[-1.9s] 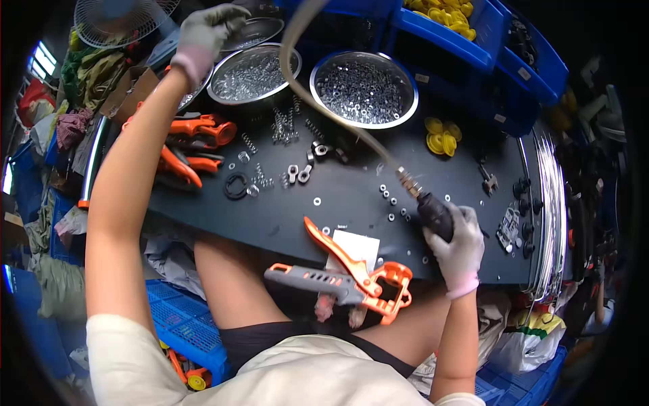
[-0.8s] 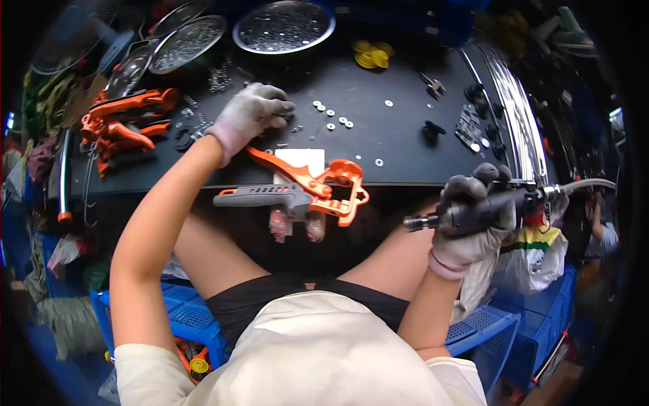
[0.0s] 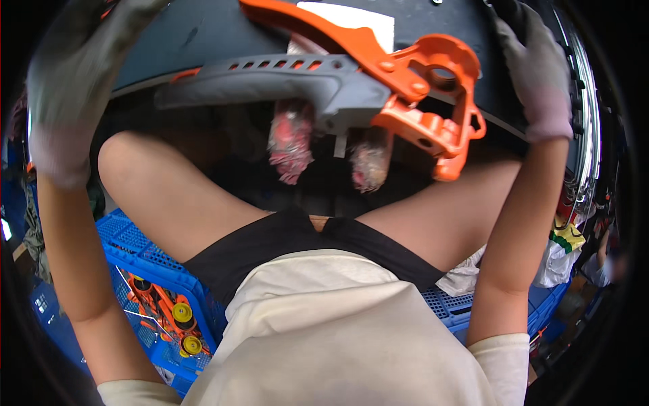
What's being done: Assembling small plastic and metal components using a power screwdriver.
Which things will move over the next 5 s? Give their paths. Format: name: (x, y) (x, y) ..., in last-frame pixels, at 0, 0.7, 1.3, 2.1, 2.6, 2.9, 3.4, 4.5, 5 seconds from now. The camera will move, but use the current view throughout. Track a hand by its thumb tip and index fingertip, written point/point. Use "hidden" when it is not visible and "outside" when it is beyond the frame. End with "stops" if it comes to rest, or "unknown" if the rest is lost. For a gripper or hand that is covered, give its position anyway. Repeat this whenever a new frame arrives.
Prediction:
black pneumatic screwdriver: (507, 12) (513, 39) (513, 39) (515, 31) hidden hidden outside (404, 386) (413, 386)
short silver driver bit: hidden hidden hidden (377, 291) (444, 315) (417, 346) (361, 395) (314, 293) (337, 306)
left hand: outside (161, 237)/(157, 219) (202, 213)/(202, 200) (357, 322)/(356, 258) (412, 341)/(412, 292) outside/(436, 357) outside/(426, 373) (349, 328)/(339, 306) (317, 299)/(322, 296)
right hand: (515, 34)/(534, 19) (340, 175)/(333, 165) (317, 177)/(311, 167) (502, 24)/(525, 34) unknown

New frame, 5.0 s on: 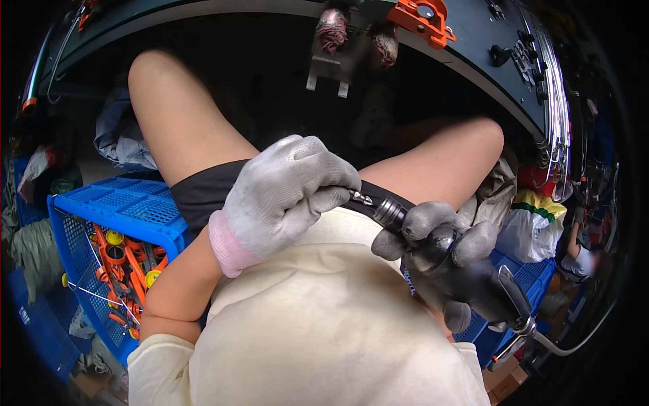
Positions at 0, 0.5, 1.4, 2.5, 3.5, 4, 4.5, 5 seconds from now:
black pneumatic screwdriver: (464, 279) (471, 278) (475, 260) (463, 266) (434, 111) (315, 128) (292, 126) (364, 66)
left hand: (338, 191)/(344, 186) (379, 226)/(371, 172) (394, 239)/(406, 211) (374, 237)/(387, 204) (524, 284)/(539, 241) (545, 361)/(564, 204) outside/(602, 145) unknown
right hand: (445, 335)/(474, 250) (461, 321)/(460, 247) (476, 318)/(454, 224) (457, 318)/(445, 225) (576, 226)/(569, 209) (520, 266)/(555, 180) (560, 257)/(562, 244) unknown

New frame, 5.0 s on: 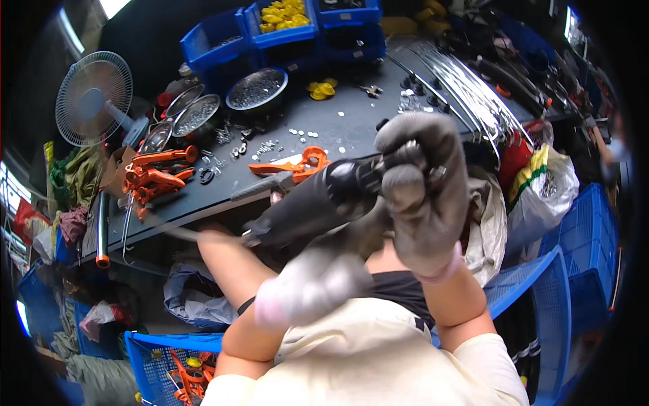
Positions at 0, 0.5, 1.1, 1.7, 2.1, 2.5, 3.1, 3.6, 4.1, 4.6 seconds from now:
black pneumatic screwdriver: (309, 208) (326, 147) (367, 156) (334, 149) (256, 198) (360, 164) (474, 117) (423, 132) (409, 79) (365, 110)
orange and grey handle assembly: (289, 175) (289, 175) (289, 175) (289, 175) (289, 175) (289, 175) (282, 170) (269, 171) stops
short silver driver bit: hidden (480, 26) (449, 11) outside hidden hidden hidden hidden hidden hidden
driver bit with orange shank: hidden hidden (475, 5) (349, 72) (464, 184) (432, 179) (416, 177) (365, 204) (363, 129) (307, 180)
small metal screw: hidden hidden hidden hidden hidden hidden hidden hidden (235, 148) (260, 173)
left hand: (312, 279)/(317, 188) (421, 230)/(335, 31) (416, 165)/(395, 90) (386, 150)/(365, 99) (415, 222)/(400, 173) (389, 241)/(400, 216) (272, 199)/(269, 182) (250, 153)/(243, 148) (234, 145)/(233, 148) (248, 174)/(260, 172)
right hand: (383, 187)/(388, 138) (393, 60)/(349, 30) unknown

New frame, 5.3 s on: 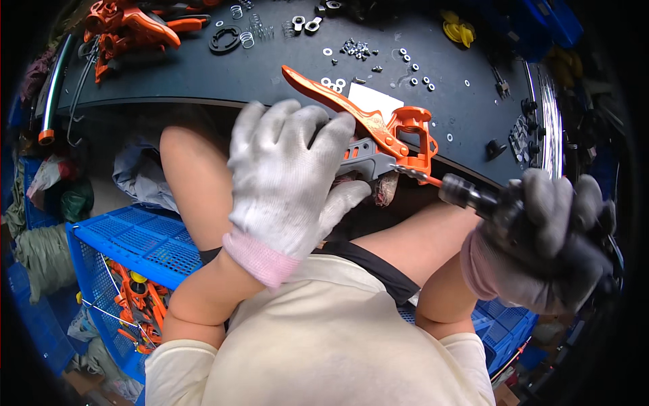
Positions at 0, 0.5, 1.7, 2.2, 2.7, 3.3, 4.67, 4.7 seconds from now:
black pneumatic screwdriver: (542, 233) (512, 158) (580, 172) (541, 260) (527, 256) (461, 228) (564, 276) (563, 276)
orange and grey handle assembly: (373, 150) (375, 151) (367, 140) outside stops
orange and grey handle assembly: outside outside outside outside outside (371, 160) (401, 163) (401, 163)
driver bit with orange shank: (421, 177) (369, 145) hidden (435, 263) (433, 264) (390, 289) (431, 230) (429, 230)
left hand: (358, 185)/(353, 120) (360, 185)/(351, 131) (357, 176)/(339, 125) outside outside (331, 164)/(302, 143) (410, 216)/(392, 196) (406, 214)/(392, 197)
right hand: (585, 282)/(592, 232) (567, 155)/(548, 63) unknown

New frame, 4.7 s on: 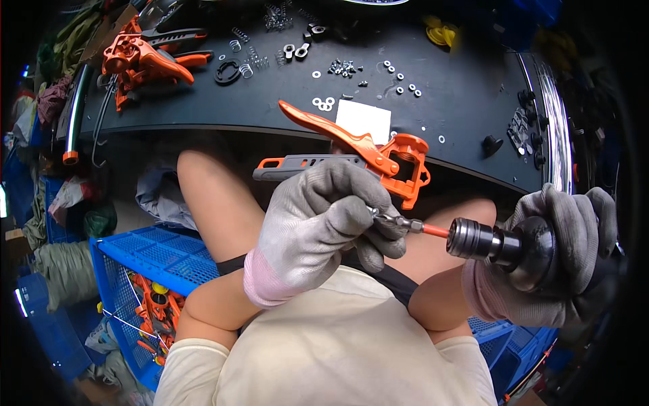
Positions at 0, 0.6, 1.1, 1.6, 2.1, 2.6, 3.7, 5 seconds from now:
black pneumatic screwdriver: (563, 259) (548, 250) (514, 191) (466, 122) (467, 98) (443, 73) (576, 153) (522, 252)
orange and grey handle assembly: (362, 160) (362, 160) (357, 167) (362, 168) (356, 166) (355, 166) (359, 163) outside
orange and grey handle assembly: (169, 38) (169, 38) (169, 38) (169, 38) (169, 38) (169, 38) (169, 38) (120, 63)
driver bit with orange shank: (414, 225) (410, 213) (383, 171) (345, 160) (346, 159) (337, 160) hidden (413, 267)
small metal screw: (373, 212) (372, 202) (360, 167) hidden hidden hidden hidden hidden
left hand: (364, 201)/(365, 193) (349, 192)/(363, 188) (361, 190)/(342, 141) (351, 193)/(342, 147) (350, 183)/(341, 144) (346, 181)/(339, 145) (349, 171)/(347, 131) (110, 81)/(106, 41)
right hand: (598, 276)/(595, 243) (576, 285)/(579, 231) (583, 231)/(567, 123) (518, 92)/(421, 13) (490, 46)/outside (377, 72)/(389, 7) (573, 131)/(559, 43) (513, 256)/(525, 195)

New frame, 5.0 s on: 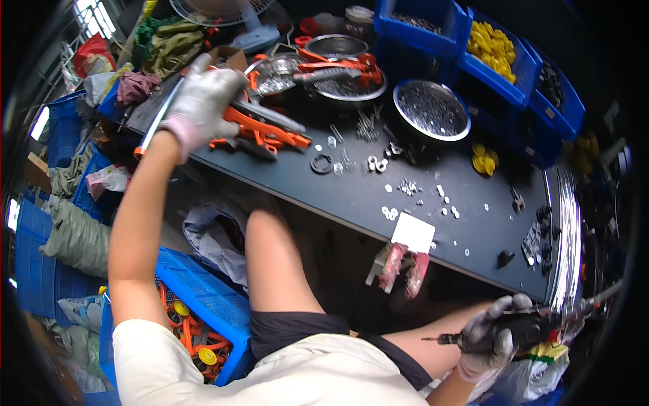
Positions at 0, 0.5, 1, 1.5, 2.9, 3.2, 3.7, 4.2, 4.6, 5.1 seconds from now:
black pneumatic screwdriver: (512, 331) (451, 294) (455, 306) (478, 319) (529, 337) (536, 342) (532, 337) (519, 286) (496, 262) (471, 222)
orange and grey handle assembly: (248, 112) (381, 236) (418, 255) (428, 283) (420, 255) (420, 255) (420, 255) (419, 254) (416, 266) (416, 267)
driver bit with orange shank: (430, 339) (384, 350) (406, 347) (426, 388) (450, 340) (450, 299) (444, 294) (441, 265) (420, 262) (406, 260)
small metal screw: hidden hidden hidden hidden hidden (427, 277) (425, 280) (427, 261) hidden hidden
left hand: (234, 121)/(244, 85) (387, 224)/(398, 207) (409, 247)/(419, 230) (373, 290)/(407, 267) (423, 193)/(419, 197) (427, 258)/(435, 269) (419, 258)/(429, 266) (409, 269)/(404, 245) (399, 279)/(408, 253) (402, 281)/(408, 255)
right hand: (504, 331)/(520, 292) (452, 305)/(437, 260) (448, 310)/(446, 269) (493, 320)/(467, 287) (557, 342)/(559, 309) (554, 367)/(559, 346) (554, 369)/(555, 348) (551, 294)/(545, 256) (529, 256)/(524, 195) (451, 218)/(456, 176)

